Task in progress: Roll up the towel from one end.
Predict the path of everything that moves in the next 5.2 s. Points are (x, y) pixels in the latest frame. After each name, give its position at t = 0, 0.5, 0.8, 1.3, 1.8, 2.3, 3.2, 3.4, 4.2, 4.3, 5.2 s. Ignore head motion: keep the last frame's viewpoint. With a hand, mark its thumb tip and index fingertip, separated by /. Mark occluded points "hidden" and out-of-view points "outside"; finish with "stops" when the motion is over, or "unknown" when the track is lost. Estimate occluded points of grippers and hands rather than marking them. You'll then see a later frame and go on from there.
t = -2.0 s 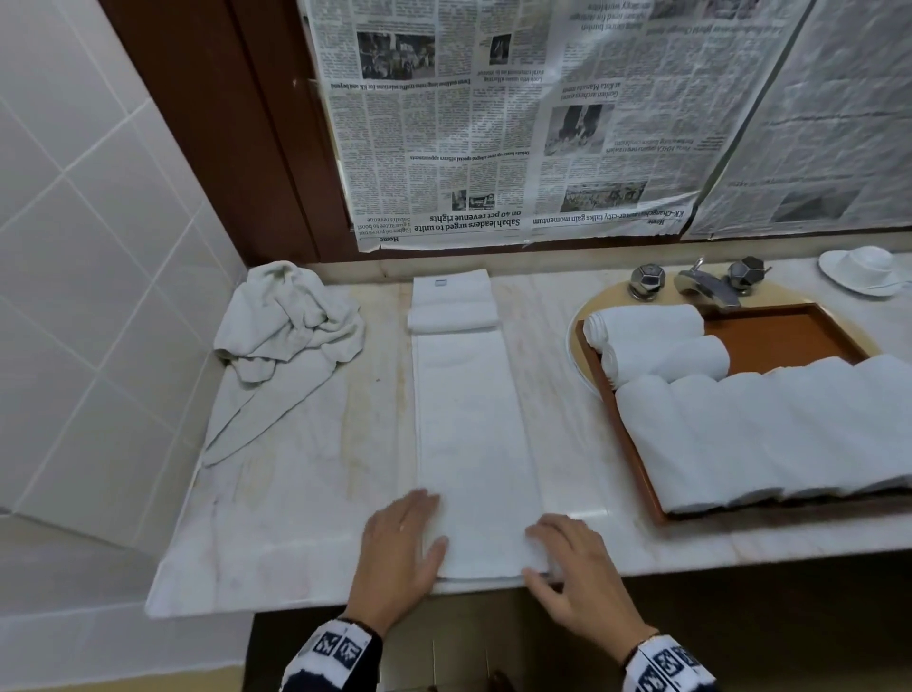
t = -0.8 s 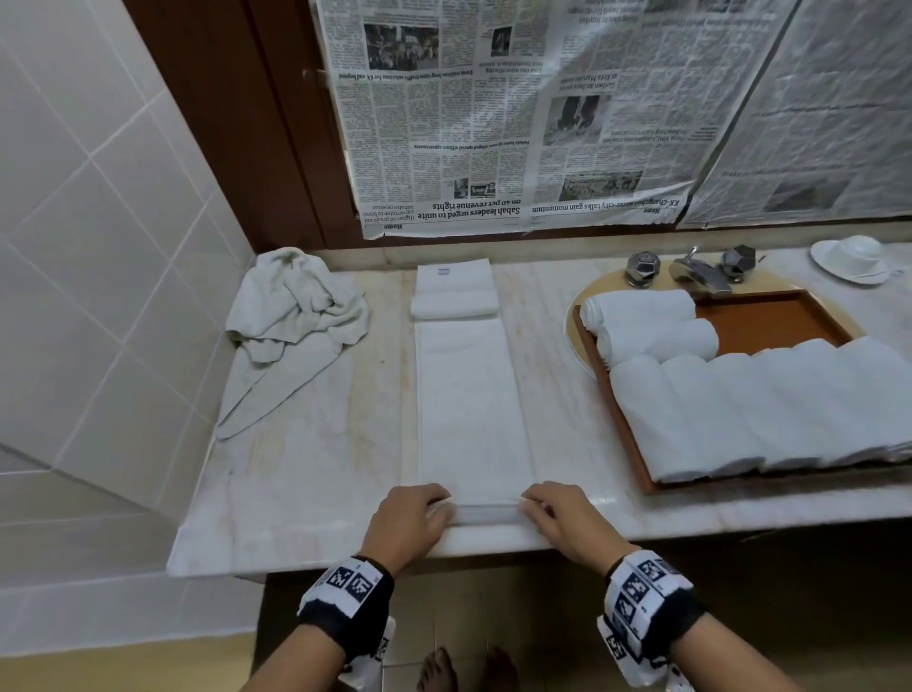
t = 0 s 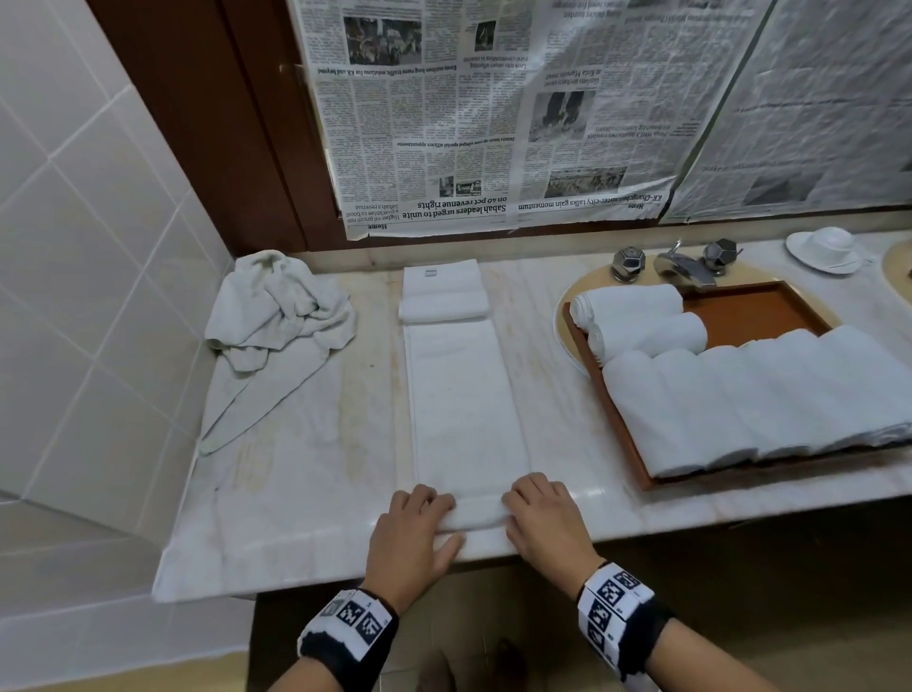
left hand: (460, 540)/(454, 515) (441, 482)/(438, 485) (443, 487)/(439, 490) (449, 502)/(450, 485) (443, 494)/(443, 471) (431, 486)/(423, 480) (457, 493)/(437, 502) (453, 480)/(431, 494) (466, 491)/(445, 462) (466, 492)/(436, 462) (435, 459)/(422, 462)
right hand: (514, 545)/(513, 525) (511, 479)/(511, 481) (526, 510)/(520, 499) (510, 491)/(511, 489) (511, 482)/(507, 481) (508, 518)/(506, 497) (512, 469)/(506, 466) (503, 484)/(505, 469) (497, 491)/(498, 478) (496, 511)/(497, 480) (487, 491)/(488, 466)

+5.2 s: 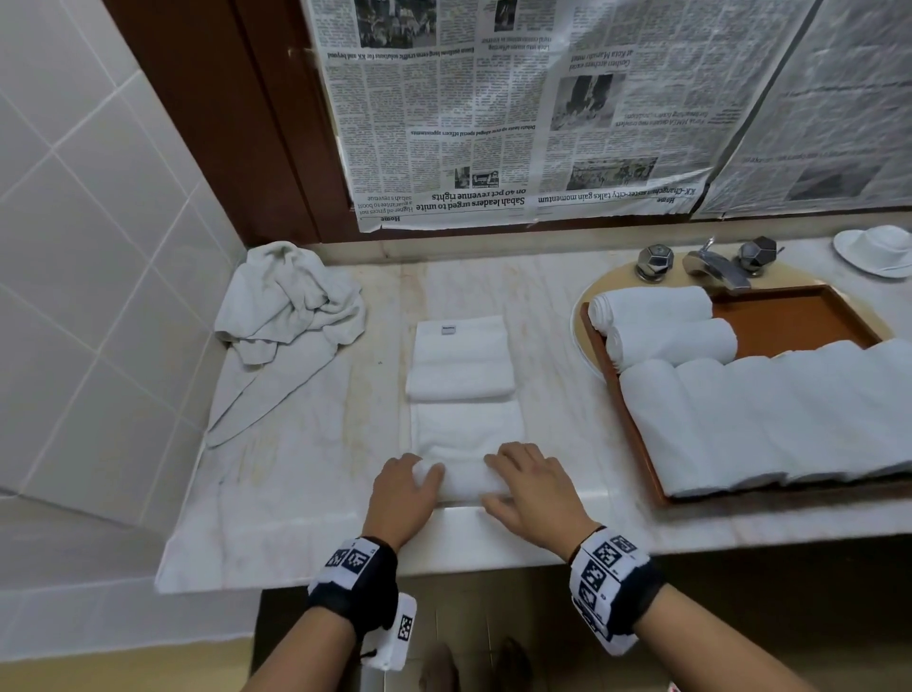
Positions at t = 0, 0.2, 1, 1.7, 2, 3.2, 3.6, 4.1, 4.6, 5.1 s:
white hand towel with small label: (465, 421) (465, 423) (459, 419) (465, 436) (465, 435) (475, 438) (480, 445) (477, 440) (473, 435) (471, 429)
left hand: (437, 464)/(425, 466) (445, 473)/(434, 446) (444, 444)/(429, 430) (471, 490)/(446, 453) (473, 488)/(450, 443) (487, 518)/(457, 481) (479, 497)/(445, 491) (475, 500)/(455, 464) (472, 485)/(450, 469) (472, 464)/(462, 447)
right hand: (490, 501)/(492, 474) (493, 490)/(487, 456) (488, 470)/(485, 442) (481, 446)/(485, 431) (473, 417)/(476, 395) (495, 511)/(494, 489) (495, 479)/(504, 474) (485, 502)/(491, 468) (486, 498)/(495, 459) (496, 508)/(501, 454)

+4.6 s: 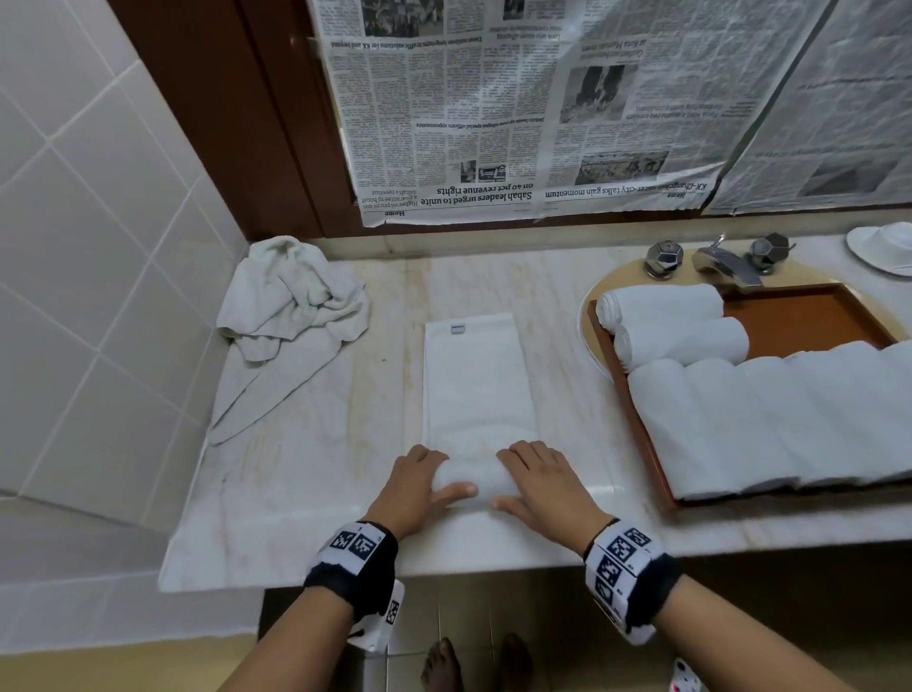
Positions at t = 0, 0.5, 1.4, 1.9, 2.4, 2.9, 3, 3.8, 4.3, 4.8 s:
white hand towel with small label: (477, 435) (475, 428) (483, 450) (482, 458) (480, 459) (481, 457) (482, 459) (488, 462) (489, 468) (487, 481)
left hand: (477, 487)/(455, 469) (477, 465)/(466, 446) (485, 493)/(472, 460) (486, 489)/(468, 458) (484, 494)/(474, 460) (480, 489)/(472, 452) (479, 484)/(474, 450) (488, 487)/(467, 439) (486, 457)/(468, 444) (482, 511)/(465, 475)
right hand: (491, 499)/(500, 459) (501, 508)/(506, 454) (492, 500)/(503, 479) (491, 509)/(501, 474) (492, 511)/(505, 459) (503, 496)/(510, 442) (505, 522)/(509, 459) (510, 490)/(505, 444) (510, 497)/(515, 443) (508, 507)/(517, 475)

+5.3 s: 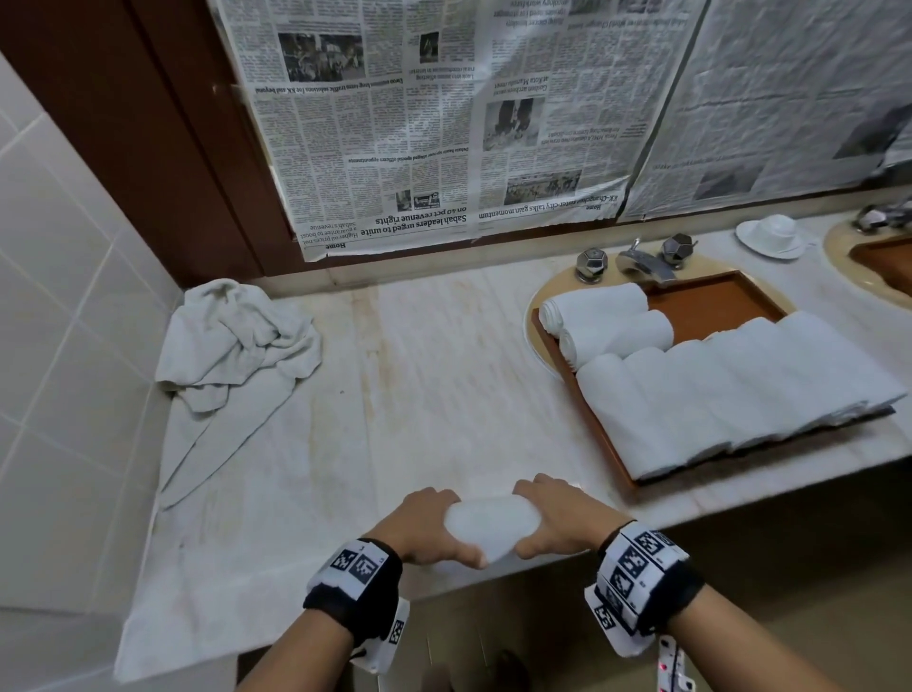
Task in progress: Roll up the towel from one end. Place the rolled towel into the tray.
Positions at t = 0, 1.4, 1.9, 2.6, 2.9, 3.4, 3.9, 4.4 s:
white hand towel with small label: (492, 524) (806, 302) (766, 268) (714, 275) stops
left hand: (485, 561)/(464, 514) (739, 326)/(718, 309) (728, 294)/(704, 289) (684, 298)/(650, 298) (686, 299)/(650, 297) (686, 314)/(650, 305) (679, 314)/(652, 297) (677, 311)/(649, 302)
right hand: (513, 550)/(512, 501) (779, 343)/(757, 307) (760, 299)/(741, 274) (712, 301)/(699, 282) (713, 302)/(700, 283) (716, 308)/(703, 288) (712, 300)/(696, 284) (705, 300)/(692, 282)

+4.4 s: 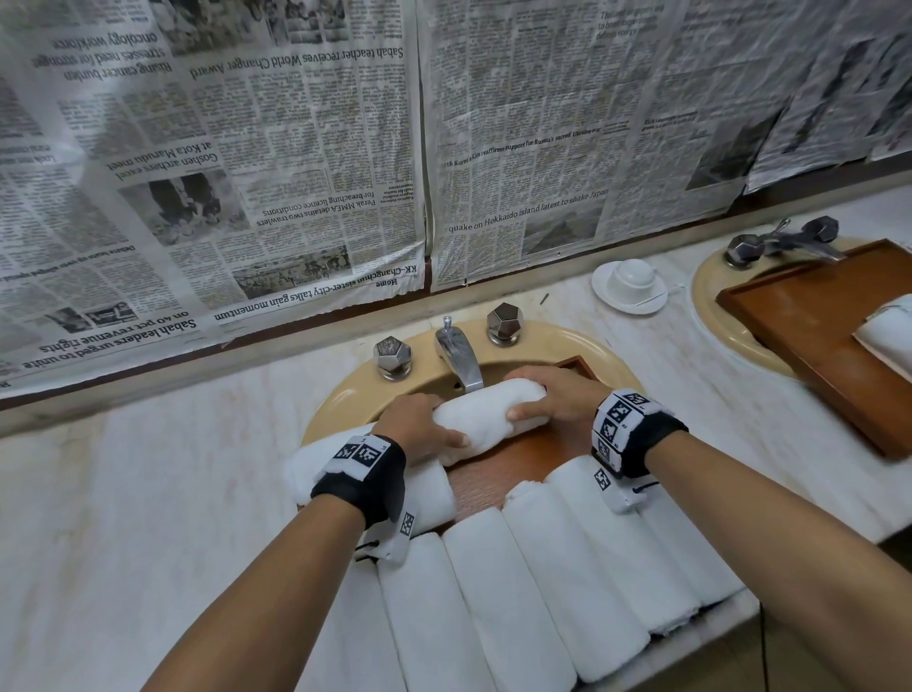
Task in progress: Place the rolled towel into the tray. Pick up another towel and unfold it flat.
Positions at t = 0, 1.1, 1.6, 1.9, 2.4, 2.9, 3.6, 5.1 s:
white hand towel with small label: (487, 417) (485, 415) (492, 411) (489, 413) (488, 411) (465, 417) (499, 398) (499, 398)
off-white towel: outside outside outside outside outside outside outside (83, 606)
left hand: (470, 437)/(448, 416) (438, 443)/(443, 408) (478, 453)/(456, 398) (471, 441)/(456, 412) (464, 441)/(451, 407) (363, 468)/(343, 427) outside outside
right hand: (508, 416)/(503, 381) (524, 427)/(505, 371) (513, 428)/(508, 366) (506, 420)/(505, 372) (510, 419)/(509, 360) (460, 445)/(462, 379) outside outside

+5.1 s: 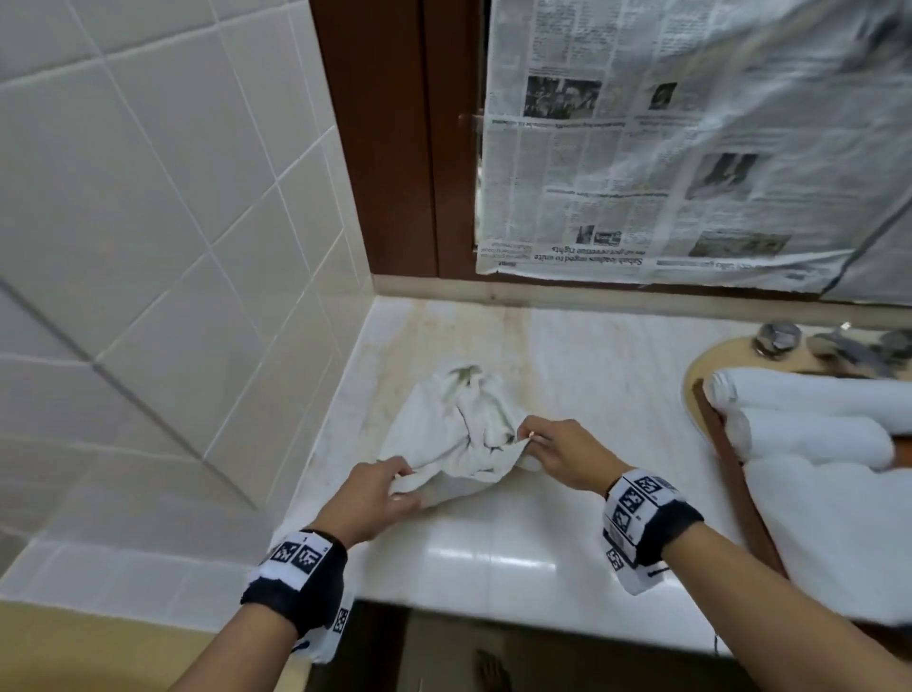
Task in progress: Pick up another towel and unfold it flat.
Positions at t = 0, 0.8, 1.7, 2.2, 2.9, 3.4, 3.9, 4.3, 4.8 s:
off-white towel: (456, 435) (533, 535) (563, 577) (544, 561) (525, 535) (512, 536) (514, 506) (522, 453) (525, 459)
left hand: (423, 496)/(414, 482) (482, 690)/(469, 636) (506, 624)/(478, 626) (407, 556)/(404, 553) (325, 476)/(344, 465) (292, 461)/(314, 460) (271, 393)/(278, 392) (193, 194)/(191, 204) (270, 224)/(266, 228)
right hand: (526, 445)/(522, 444) (729, 654)/(723, 657) outside outside (899, 552)/outside (901, 552)/outside outside outside outside

